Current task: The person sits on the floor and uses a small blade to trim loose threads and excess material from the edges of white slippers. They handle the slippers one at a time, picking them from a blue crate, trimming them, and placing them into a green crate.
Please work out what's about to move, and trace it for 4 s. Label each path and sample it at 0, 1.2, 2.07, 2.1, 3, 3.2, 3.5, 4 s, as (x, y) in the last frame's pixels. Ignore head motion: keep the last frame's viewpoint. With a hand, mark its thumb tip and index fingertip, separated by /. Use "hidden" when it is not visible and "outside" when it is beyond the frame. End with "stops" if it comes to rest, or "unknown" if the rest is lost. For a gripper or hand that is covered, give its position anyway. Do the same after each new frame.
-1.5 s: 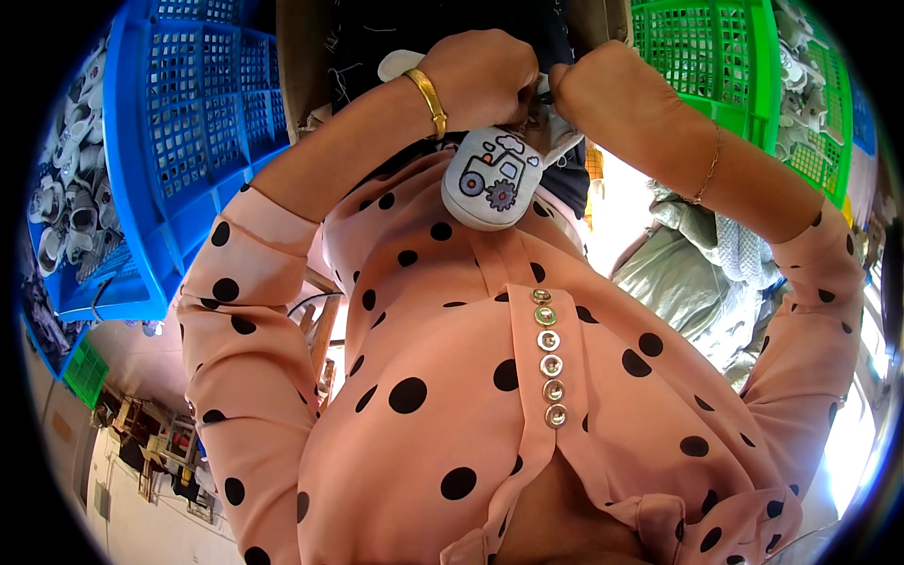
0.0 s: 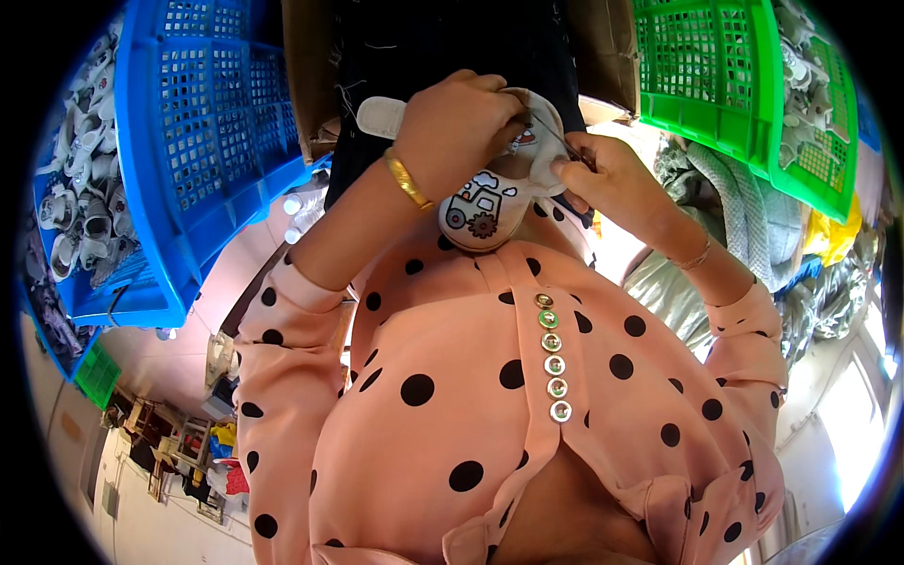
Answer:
white child's slipper with tractor print: (506, 177) (507, 85) (461, 177) (460, 194) (464, 231) (464, 231) (465, 231) (472, 229)
small metal thread snips: (568, 145) (595, 65) (519, 121) (522, 129) (502, 165) (500, 167) (501, 167) (515, 124)
left hand: (508, 128)/(515, 109) (459, 108)/(460, 92) (452, 150)/(461, 136) (449, 153)/(458, 142) (443, 189)/(458, 176) (448, 188)/(460, 174) (451, 191)/(463, 176) (454, 191)/(466, 179)
right hand: (555, 166)/(561, 184) (564, 77)/(577, 63) (507, 147)/(497, 130) (500, 152)/(494, 135) (495, 193)/(550, 166) (495, 193)/(550, 168) (497, 191)/(550, 169) (494, 175)/(505, 135)

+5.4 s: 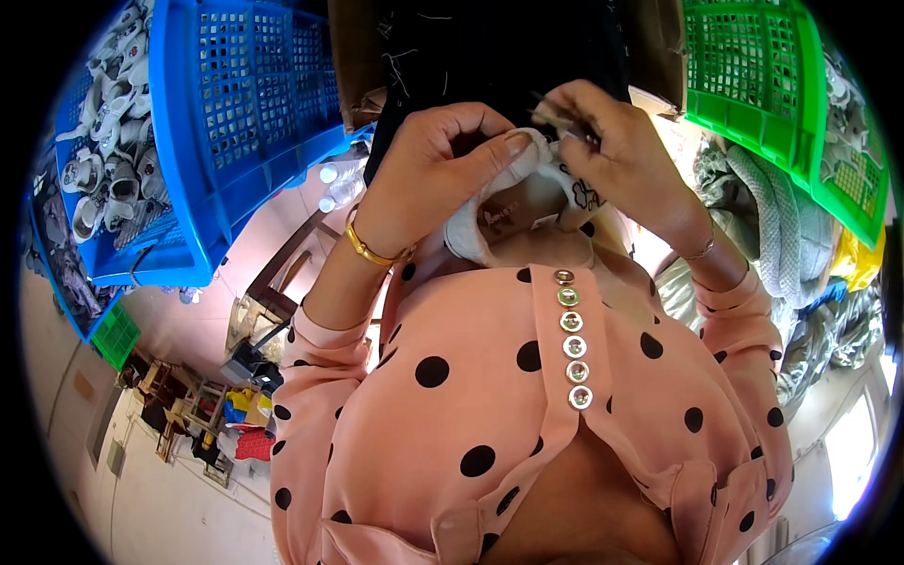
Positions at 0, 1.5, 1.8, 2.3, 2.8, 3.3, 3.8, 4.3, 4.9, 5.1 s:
white child's slipper with tractor print: (520, 195) (504, 210) (507, 217) (511, 214) (512, 216) (513, 218) (503, 214) (518, 93) (516, 128) (519, 126)
small metal thread snips: (565, 121) (549, 145) (540, 147) (568, 144) (549, 150) (546, 147) (539, 133) (563, 125) stops
left hand: (520, 144)/(525, 142) (486, 158)/(506, 158) (496, 177)/(512, 176) (482, 167)/(502, 163) (486, 166)/(509, 159) (491, 167)/(507, 160) (490, 170)/(504, 163) (510, 163)/(508, 142) (520, 120)/(518, 92) (517, 101)/(516, 90)
right hand: (551, 135)/(554, 112) (527, 171)/(579, 154) (523, 168)/(566, 153) (563, 167)/(604, 144) (545, 173)/(589, 153) (541, 162)/(582, 146) (528, 149)/(542, 132) (527, 143)/(537, 150) (538, 142)/(532, 136) (543, 140)/(533, 132)

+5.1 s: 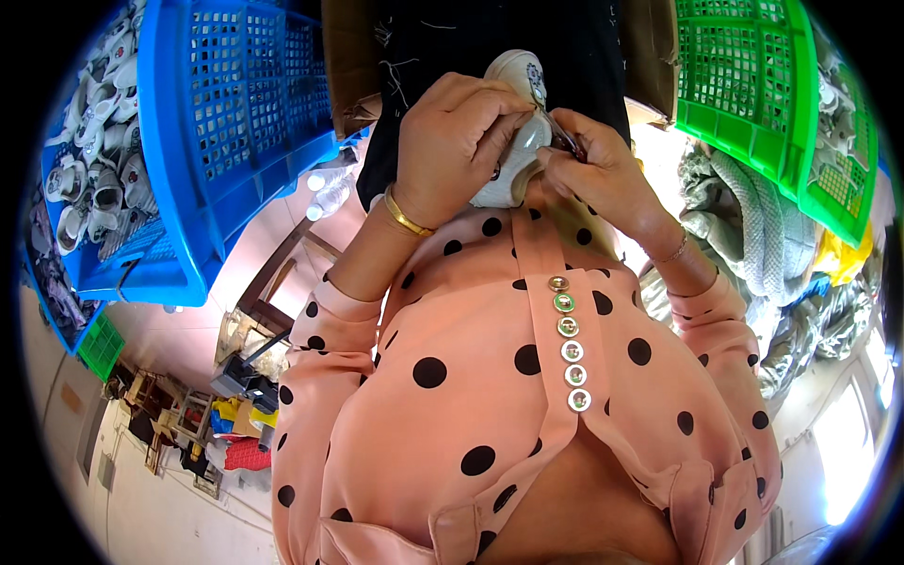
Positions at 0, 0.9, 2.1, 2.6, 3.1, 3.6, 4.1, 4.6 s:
white child's slipper with tractor print: (520, 141) (517, 131) (510, 129) (490, 128) (506, 142) (534, 85) (529, 55) (553, 156)
small metal thread snips: (565, 137) (563, 126) (553, 107) (549, 100) (528, 77) (606, 22) (650, 12) (593, 78)
left hand: (519, 117)/(519, 104) (509, 124)/(510, 105) (505, 139)/(504, 125) (432, 105)/(405, 71) (454, 120)/(456, 98) (483, 58)/(479, 20) (464, 113)/(484, 106) (509, 128)/(510, 101)
right hand: (543, 155)/(532, 146) (541, 145)/(537, 147) (529, 117)/(528, 148) (528, 119)/(527, 145) (506, 96)/(521, 79) (562, 28)/(576, 55) (602, 22)/(602, 46) (596, 97)/(587, 83)

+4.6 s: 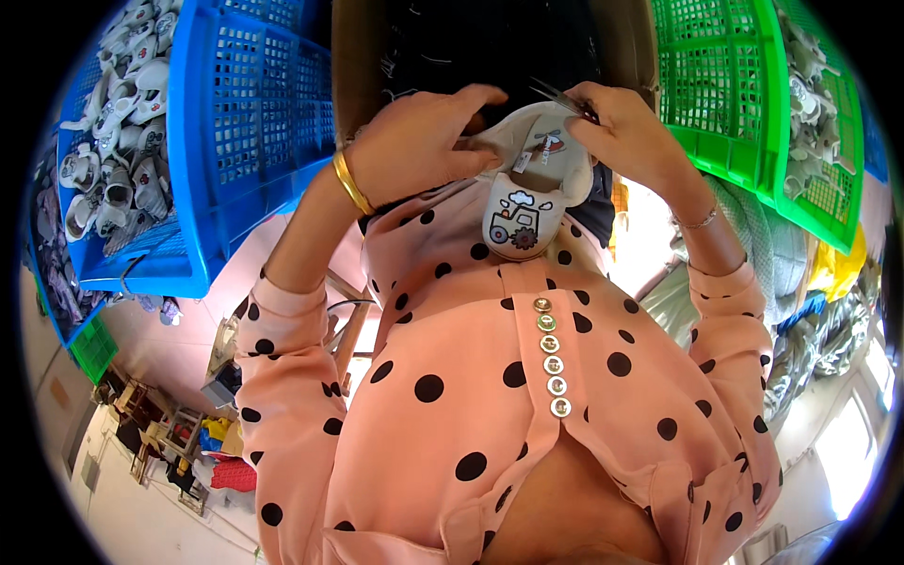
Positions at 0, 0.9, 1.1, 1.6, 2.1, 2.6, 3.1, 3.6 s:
white child's slipper with tractor print: (534, 177) (559, 150) (556, 145) (554, 142) (548, 145) (553, 155) stops
small metal thread snips: (571, 103) (585, 97) (591, 114) (593, 142) (606, 157) (590, 177) (587, 184) (581, 184)
left hand: (493, 150)/(495, 127) (531, 174)/(549, 155) (528, 183)/(543, 163) (528, 178)/(540, 157) (522, 209)/(540, 196) (521, 220)/(544, 205) stops
right hand: (573, 120)/(566, 109) (585, 116)/(582, 81) (577, 136)/(586, 104) (574, 155)/(564, 146) (579, 155)/(581, 153) (586, 194)/(625, 199) (605, 204)/(611, 204) (581, 196)/(611, 196)

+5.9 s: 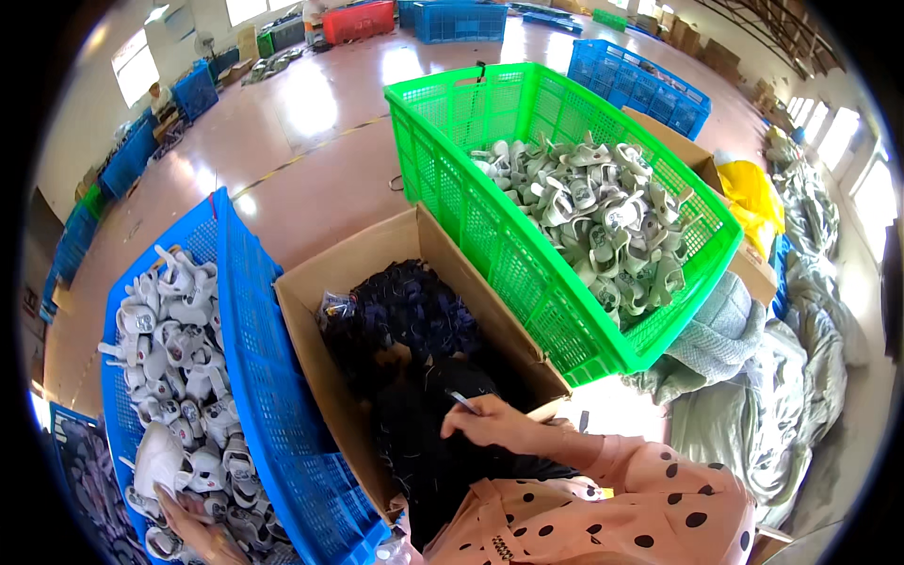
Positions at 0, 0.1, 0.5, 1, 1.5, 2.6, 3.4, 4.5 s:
white child's slipper with tractor print: (158, 460) (146, 475) (419, 449) (475, 479) (483, 473) (486, 478) (488, 459) (486, 461)
small metal thread snips: (463, 404) (446, 411) (478, 408) (485, 447) (497, 439) (481, 459) (483, 426) (476, 426)
left hand: (160, 485)/(170, 487) (168, 498)/(168, 491) (433, 485)/(428, 477) (579, 560)/(588, 543) (470, 491)/(452, 472) (456, 457)/(456, 456) (475, 465)/(452, 444) (458, 465)/(460, 461)
right hand: (457, 416)/(455, 432) (440, 424)/(435, 442) (468, 418)/(474, 445) (478, 456)/(487, 465) (489, 453)/(506, 463) (486, 471)/(507, 451) (480, 445)/(467, 429) (473, 442)/(468, 430)

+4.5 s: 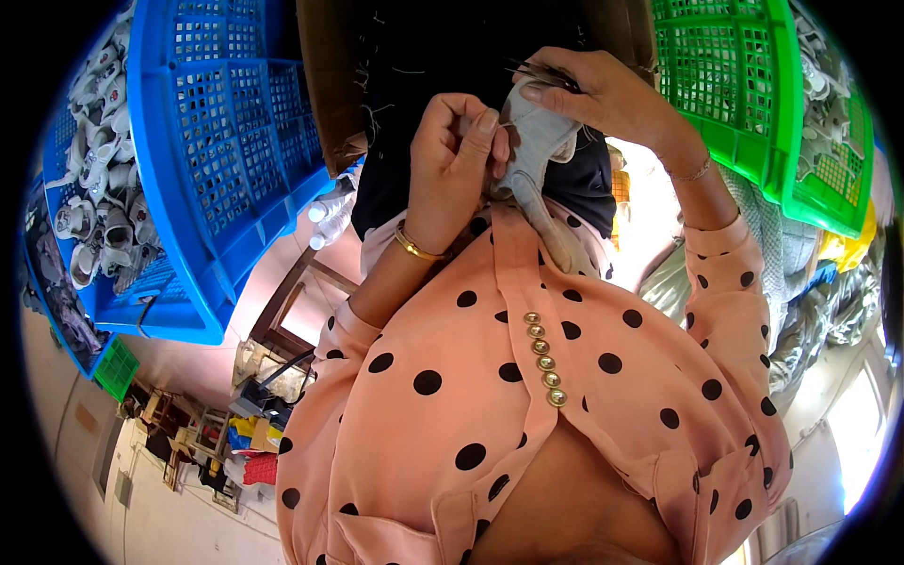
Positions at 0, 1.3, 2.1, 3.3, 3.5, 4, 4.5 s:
white child's slipper with tractor print: (537, 138) (537, 148) (539, 154) (533, 155) (537, 182) (540, 191) (533, 177)
small metal thread snips: (551, 78) (558, 91) (555, 95) (586, 94) (574, 145) (566, 156) (573, 133)
left hand: (491, 119)/(496, 113) (515, 148)/(499, 116) (504, 146)/(499, 141) (531, 103)/(505, 143) (539, 124)/(518, 161) (545, 131)/(524, 168) (497, 113)/(499, 132)
right hand: (533, 97)/(529, 78) (541, 107)/(541, 87) (539, 113)/(542, 91) (552, 117)/(568, 93) (558, 153)/(571, 133) (565, 172)/(602, 158) (564, 152)/(598, 143)

